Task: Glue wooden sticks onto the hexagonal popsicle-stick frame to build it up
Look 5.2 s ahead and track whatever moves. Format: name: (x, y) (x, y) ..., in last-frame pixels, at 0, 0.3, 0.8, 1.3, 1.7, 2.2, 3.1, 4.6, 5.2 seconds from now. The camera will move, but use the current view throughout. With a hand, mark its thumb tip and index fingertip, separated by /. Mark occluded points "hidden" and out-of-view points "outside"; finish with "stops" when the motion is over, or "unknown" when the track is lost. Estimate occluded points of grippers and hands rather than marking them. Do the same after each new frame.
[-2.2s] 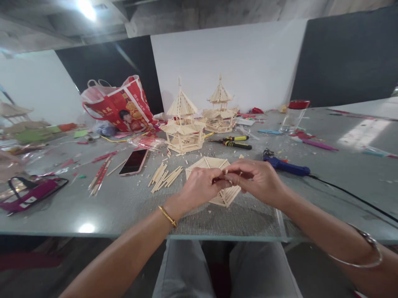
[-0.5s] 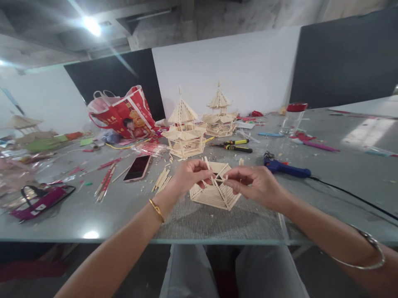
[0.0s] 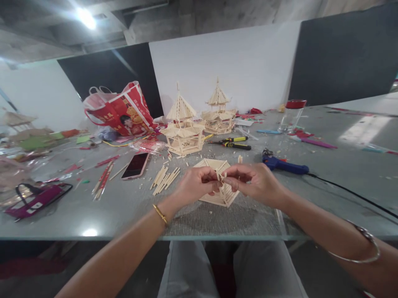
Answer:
right hand: (225, 181)/(223, 180) (225, 180)/(223, 180) (225, 180)/(224, 181) (225, 179)/(219, 169) (226, 175)/(218, 171) (227, 175)/(218, 171) (229, 176)/(220, 173) stops

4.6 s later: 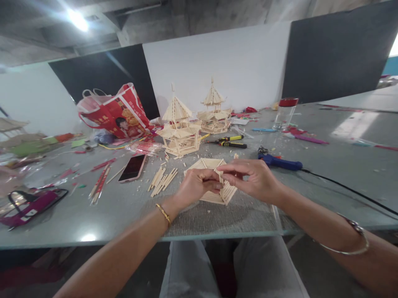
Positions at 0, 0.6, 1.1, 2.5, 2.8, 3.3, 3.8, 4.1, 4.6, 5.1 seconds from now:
short wooden stick: (221, 184) (219, 179) (217, 178) (194, 162) (197, 152) (218, 177) (221, 183) stops
left hand: (224, 186)/(221, 187) (218, 181)/(219, 179) (224, 185)/(223, 188) (198, 161)/(200, 154) (201, 157)/(204, 151) (217, 178)/(220, 182) (221, 181)/(223, 187) (219, 180)/(225, 185) (221, 177)/(230, 182) (229, 182)/(226, 187)

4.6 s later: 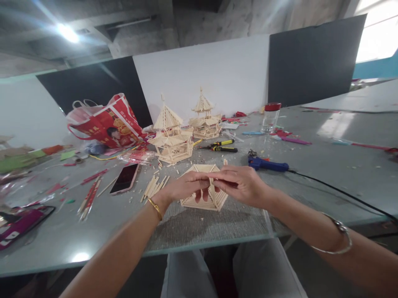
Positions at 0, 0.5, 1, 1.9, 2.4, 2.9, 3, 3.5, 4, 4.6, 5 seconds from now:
left hand: (212, 184)/(221, 189) (219, 189)/(218, 194) (219, 189)/(219, 194) (220, 191)/(218, 197) (223, 187)/(222, 188) (219, 185)/(216, 193) (220, 186)/(216, 193) (218, 186)/(215, 193) (220, 186)/(220, 192) stops
right hand: (216, 182)/(205, 176) (218, 181)/(207, 178) (218, 178)/(207, 175) (225, 193)/(222, 198) (220, 199)/(215, 202) (220, 200)/(215, 208) (220, 201)/(216, 209) (219, 200)/(212, 203) (219, 200)/(215, 207) stops

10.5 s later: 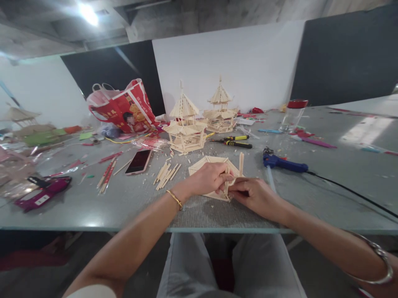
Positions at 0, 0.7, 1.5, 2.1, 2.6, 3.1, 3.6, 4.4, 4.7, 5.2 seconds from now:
left hand: (233, 177)/(232, 181) (232, 177)/(232, 180) (234, 167)/(234, 178) (233, 169)/(232, 180) (233, 170)/(232, 179) (233, 168)/(233, 180) (233, 170)/(233, 180) (237, 176)/(232, 179) (234, 175)/(231, 180) (234, 176)/(231, 182)
right hand: (232, 192)/(228, 201) (232, 192)/(227, 201) (232, 191)/(227, 200) (232, 191)/(226, 199) (233, 191)/(227, 201) (232, 190)/(229, 201) (231, 189)/(228, 199) (231, 190)/(223, 194) stops

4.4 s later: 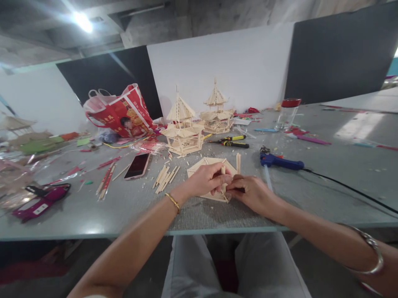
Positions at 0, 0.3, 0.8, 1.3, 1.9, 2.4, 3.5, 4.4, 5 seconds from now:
right hand: (229, 191)/(222, 195) (231, 192)/(222, 196) (229, 192)/(223, 197) (230, 193)/(225, 199) (234, 192)/(226, 198) (233, 193)/(227, 201) stops

